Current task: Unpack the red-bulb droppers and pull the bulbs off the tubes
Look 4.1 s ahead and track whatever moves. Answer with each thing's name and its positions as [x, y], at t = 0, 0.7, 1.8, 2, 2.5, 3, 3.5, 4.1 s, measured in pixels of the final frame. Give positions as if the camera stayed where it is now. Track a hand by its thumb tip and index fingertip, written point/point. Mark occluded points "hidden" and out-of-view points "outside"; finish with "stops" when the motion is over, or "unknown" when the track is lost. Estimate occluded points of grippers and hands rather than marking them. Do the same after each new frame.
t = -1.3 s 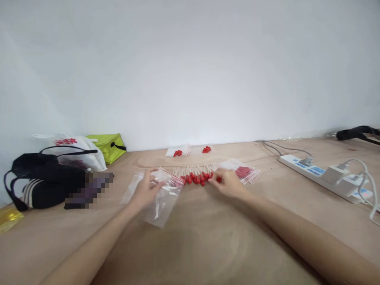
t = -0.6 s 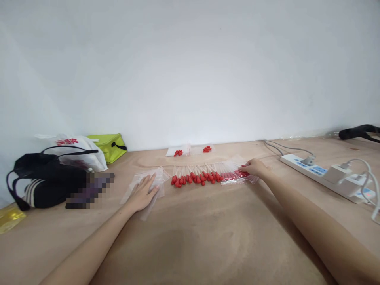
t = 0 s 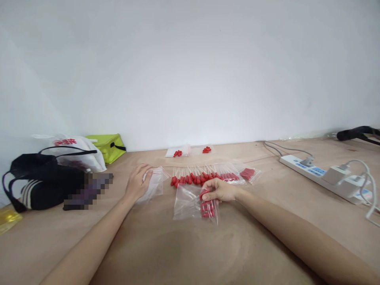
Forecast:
left hand: [153, 172]/[155, 168] [196, 214]/[200, 196] [201, 194]/[202, 199] [201, 194]/[203, 197] [201, 194]/[205, 196] [201, 194]/[204, 196] [200, 194]/[202, 199] [201, 200]/[198, 204]
right hand: [203, 198]/[204, 195] [207, 201]/[210, 187] [205, 198]/[209, 191] [209, 203]/[208, 204] [209, 202]/[209, 205] [209, 203]/[211, 206] [208, 203]/[208, 207] [210, 202]/[213, 207]

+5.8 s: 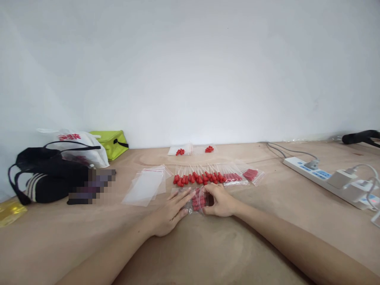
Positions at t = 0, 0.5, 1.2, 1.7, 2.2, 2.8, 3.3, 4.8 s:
bunch of red-bulb droppers: [200, 201] [206, 193] [232, 159] [186, 178] [188, 179] hidden hidden hidden
pair of red-bulb droppers: hidden hidden [198, 192] [198, 192] [198, 192] [198, 192] [200, 195] [219, 184]
left hand: [188, 211]/[197, 193] [187, 209]/[194, 192] [189, 209]/[195, 194] [183, 193]/[187, 192] [184, 197]/[187, 198] [188, 205]/[196, 194] [188, 206]/[196, 195] [187, 207]/[194, 196]
right hand: [204, 211]/[203, 201] [210, 198]/[210, 191] [235, 157]/[236, 157] [189, 175]/[186, 175] [208, 173]/[206, 173] [203, 200]/[204, 195] [203, 204]/[203, 193] [220, 176]/[217, 180]

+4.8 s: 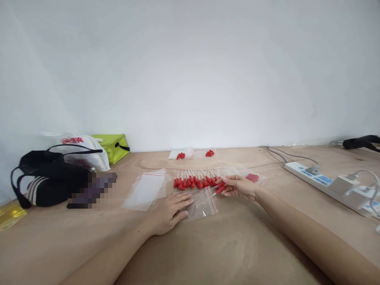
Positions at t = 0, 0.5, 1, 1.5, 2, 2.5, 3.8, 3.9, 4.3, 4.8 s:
clear zip bag for droppers: [198, 205] [198, 205] [198, 205] [196, 208] [191, 217] [149, 188] [148, 185] stops
clear zip bag for droppers: [232, 173] [232, 173] [232, 173] [232, 173] [232, 173] [233, 179] [228, 158] [214, 175] [190, 219] [188, 207]
pair of red-bulb droppers: [220, 188] [234, 155] [214, 178] [208, 183] hidden hidden hidden hidden hidden hidden
left hand: [187, 212]/[194, 201] [187, 213]/[194, 202] [187, 213]/[194, 202] [182, 199]/[181, 202] [185, 204]/[181, 207] [136, 187]/[132, 186] [155, 183]/[158, 174] [157, 185]/[160, 175] [194, 235]/[204, 214] [194, 207]/[200, 198]
right hand: [221, 181]/[218, 185] [232, 157]/[231, 154] [213, 174]/[210, 172] [201, 180]/[204, 183] [205, 196]/[209, 204] [235, 175]/[241, 178] [234, 156]/[235, 161] [222, 163]/[225, 170] [201, 204]/[203, 197] [200, 205]/[206, 193]

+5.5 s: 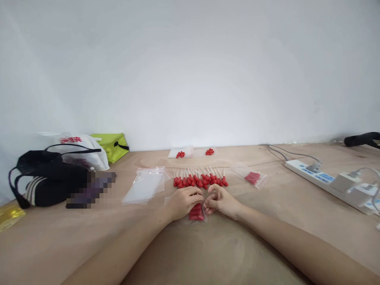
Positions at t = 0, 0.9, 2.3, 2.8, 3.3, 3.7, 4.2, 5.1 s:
clear zip bag for droppers: [188, 208] [190, 209] [188, 214] [188, 214] [188, 215] [187, 214] [187, 216] [191, 210]
left hand: [200, 199]/[203, 204] [202, 200]/[204, 206] [203, 209]/[199, 214] [203, 206]/[197, 211] [202, 207]/[197, 214] [201, 206]/[197, 211] [201, 207]/[196, 214] [188, 218]/[192, 198]
right hand: [203, 203]/[210, 193] [209, 209]/[208, 196] [206, 209]/[211, 214] [207, 207]/[208, 211] [202, 213]/[207, 216] [205, 207]/[209, 211] [203, 214]/[207, 217] [204, 210]/[198, 198]

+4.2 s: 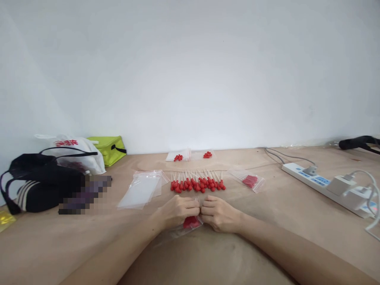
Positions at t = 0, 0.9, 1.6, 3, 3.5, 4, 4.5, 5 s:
clear zip bag for droppers: [183, 222] [188, 215] [188, 210] [190, 212] stops
small bunch of red-bulb droppers: hidden hidden [196, 203] [233, 169] [223, 181] [220, 185] [220, 185] hidden
bunch of red-bulb droppers: hidden hidden hidden [199, 209] [199, 209] [199, 209] [201, 209] [208, 194]
left hand: [198, 212]/[193, 219] [185, 223]/[190, 203] [186, 217]/[191, 204] [185, 216]/[190, 207] [186, 216]/[191, 207] [186, 217]/[190, 207] [187, 219]/[191, 204] [186, 222]/[190, 203]
right hand: [200, 219]/[204, 222] [201, 215]/[196, 203] [200, 222]/[199, 207] [234, 169]/[238, 169] [219, 176]/[222, 178] [206, 211]/[206, 210] [201, 220]/[204, 211] [207, 198]/[205, 198]

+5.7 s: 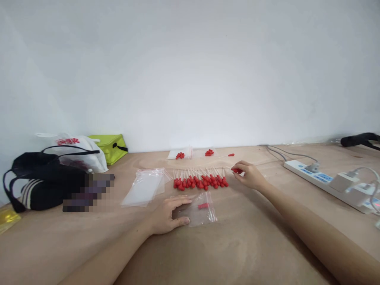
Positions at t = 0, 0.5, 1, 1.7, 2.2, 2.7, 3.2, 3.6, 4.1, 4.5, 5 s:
clear zip bag for droppers: [197, 210] [197, 210] [197, 210] [198, 211] [193, 212] [177, 204] [150, 187] [149, 187] [146, 185] [144, 183] [143, 185]
clear zip bag of red-bulb droppers: [252, 177] [252, 177] [252, 177] [252, 177] [252, 177] [252, 177] [252, 177] [252, 177] [252, 177] [252, 177] [248, 161]
red-bulb dropper: [230, 155] [230, 155] [230, 155] [230, 155] [230, 155] [230, 155] [220, 153] [221, 151] [218, 165] hidden hidden
bunch of red-bulb droppers: [236, 170] [228, 180] hidden hidden hidden hidden hidden hidden hidden hidden hidden
red-bulb dropper: [203, 206] [203, 206] [203, 206] [233, 165] [220, 175] hidden hidden hidden hidden hidden hidden
left hand: [190, 221]/[194, 202] [190, 221]/[194, 202] [190, 221]/[193, 200] [189, 221]/[195, 201] [182, 199]/[180, 196] [165, 196]/[162, 200] [140, 188]/[132, 184] [155, 195]/[160, 190] [150, 187]/[149, 185] [150, 183]/[147, 181] [150, 184]/[148, 176]
right hand: [235, 173]/[231, 173] [228, 179]/[227, 180] [211, 205]/[214, 203] [234, 165]/[235, 167] [217, 176]/[219, 176] [229, 162]/[228, 163] [223, 157]/[221, 157] [222, 155]/[222, 155] [213, 168]/[216, 167] [239, 169]/[243, 166] [248, 153]/[254, 161]

